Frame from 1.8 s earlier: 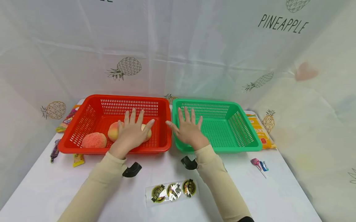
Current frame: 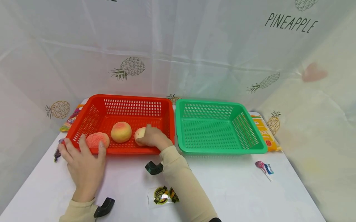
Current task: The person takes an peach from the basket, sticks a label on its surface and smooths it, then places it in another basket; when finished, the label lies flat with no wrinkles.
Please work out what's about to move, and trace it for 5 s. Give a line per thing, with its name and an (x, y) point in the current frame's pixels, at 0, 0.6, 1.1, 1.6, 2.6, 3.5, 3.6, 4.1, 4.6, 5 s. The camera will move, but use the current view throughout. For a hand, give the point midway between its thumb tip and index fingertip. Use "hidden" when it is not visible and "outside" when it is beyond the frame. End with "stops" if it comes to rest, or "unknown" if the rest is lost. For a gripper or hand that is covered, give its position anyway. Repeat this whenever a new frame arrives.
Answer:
speckled pink and cream peach: (143, 136) (145, 130) (170, 141) (176, 168) (175, 164) stops
glossy label backing sheet: (167, 195) (167, 195) (167, 195) (167, 195) (167, 195) (167, 195) (167, 195) (176, 190) (180, 194) (181, 197)
round black and gold label: (161, 195) (161, 195) (161, 195) (161, 195) (161, 195) (161, 195) (161, 195) (161, 195) (173, 194) (174, 196)
right hand: (141, 134) (143, 131) (168, 144) (178, 171) (176, 167) (190, 175) (188, 179) (179, 191) (180, 192) (182, 193)

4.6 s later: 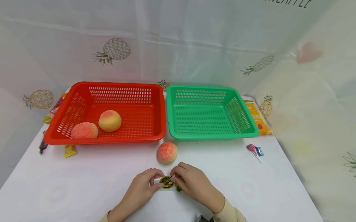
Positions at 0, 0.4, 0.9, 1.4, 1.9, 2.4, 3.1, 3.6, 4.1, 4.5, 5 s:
speckled pink and cream peach: (167, 153) (167, 153) (167, 153) (167, 153) (165, 156) (165, 162) (169, 167) (169, 166) (171, 162) stops
round black and gold label: (166, 182) (167, 184) (168, 181) (176, 171) (186, 157) (183, 157) (173, 166) (173, 167) (176, 165) (175, 163) (176, 159)
left hand: (163, 185) (163, 180) (158, 185) (162, 159) (168, 154) (165, 153) (172, 156) (175, 159) (172, 156) (170, 155) (168, 153)
right hand: (172, 181) (174, 182) (176, 183) (183, 169) (193, 157) (191, 156) (179, 163) (178, 163) (176, 158) (178, 156) (177, 149)

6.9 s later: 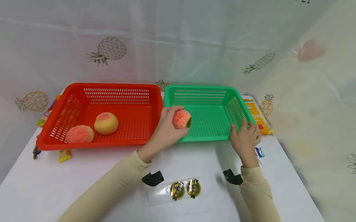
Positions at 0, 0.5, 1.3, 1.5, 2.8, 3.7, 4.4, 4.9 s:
speckled pink and cream peach: (181, 120) (191, 125) (188, 129) (187, 129) stops
round black and gold label: (189, 123) hidden hidden hidden (193, 131) stops
left hand: (187, 119) (197, 123) (195, 129) (193, 128) (62, 133) (55, 134) stops
right hand: (242, 122) (238, 123) (235, 125) (236, 126) (237, 125) (98, 114) (96, 124) (105, 120)

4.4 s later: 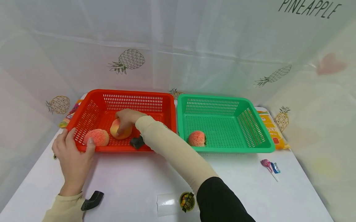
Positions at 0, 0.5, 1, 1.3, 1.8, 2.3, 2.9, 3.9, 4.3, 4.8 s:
yellow peach with red blush: (121, 128) (128, 125) (170, 167) (180, 175) (181, 172) stops
round black and gold label: (187, 201) (187, 201) (187, 201) (187, 201) (187, 201) (187, 201) (187, 201) (186, 196) (185, 197) (184, 191)
left hand: (78, 136) (79, 136) (78, 136) (79, 136) (78, 136) (143, 172) (169, 205) (172, 197) (171, 199) (169, 200)
right hand: (113, 128) (124, 125) (166, 168) (178, 175) (180, 173) (183, 172) (196, 177) (185, 206) (185, 205) (191, 201)

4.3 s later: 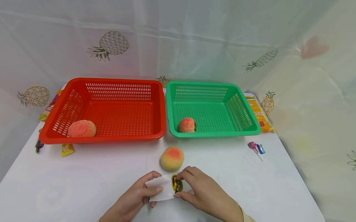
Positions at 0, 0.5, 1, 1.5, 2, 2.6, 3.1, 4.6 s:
yellow peach with red blush: (172, 158) (172, 158) (172, 158) (172, 158) (173, 157) (177, 154) (178, 157) (176, 152)
glossy label backing sheet: (169, 186) (167, 188) (166, 196) stops
round black and gold label: (177, 184) (176, 178) (187, 173) (193, 164) (196, 154) (190, 149) (189, 158) (185, 151)
left hand: (163, 187) (161, 188) (149, 194) (165, 168) (180, 159) (181, 150) (181, 154) (179, 153)
right hand: (176, 192) (183, 188) (194, 176) (200, 167) (204, 157) (195, 160) (187, 165) (180, 145)

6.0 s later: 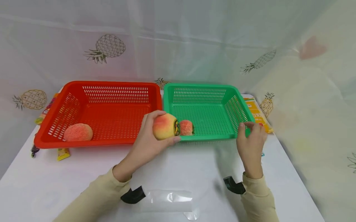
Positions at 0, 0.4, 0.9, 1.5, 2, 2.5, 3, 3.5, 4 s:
yellow peach with red blush: (165, 127) (185, 104) (185, 108) (184, 112) (180, 114) stops
left hand: (173, 125) (192, 101) (192, 106) (190, 112) (183, 106) (74, 127) (56, 137) (50, 136) (48, 136)
right hand: (245, 125) (249, 123) (246, 126) (246, 127) (246, 126) (242, 122) (149, 114) (74, 127) (69, 136)

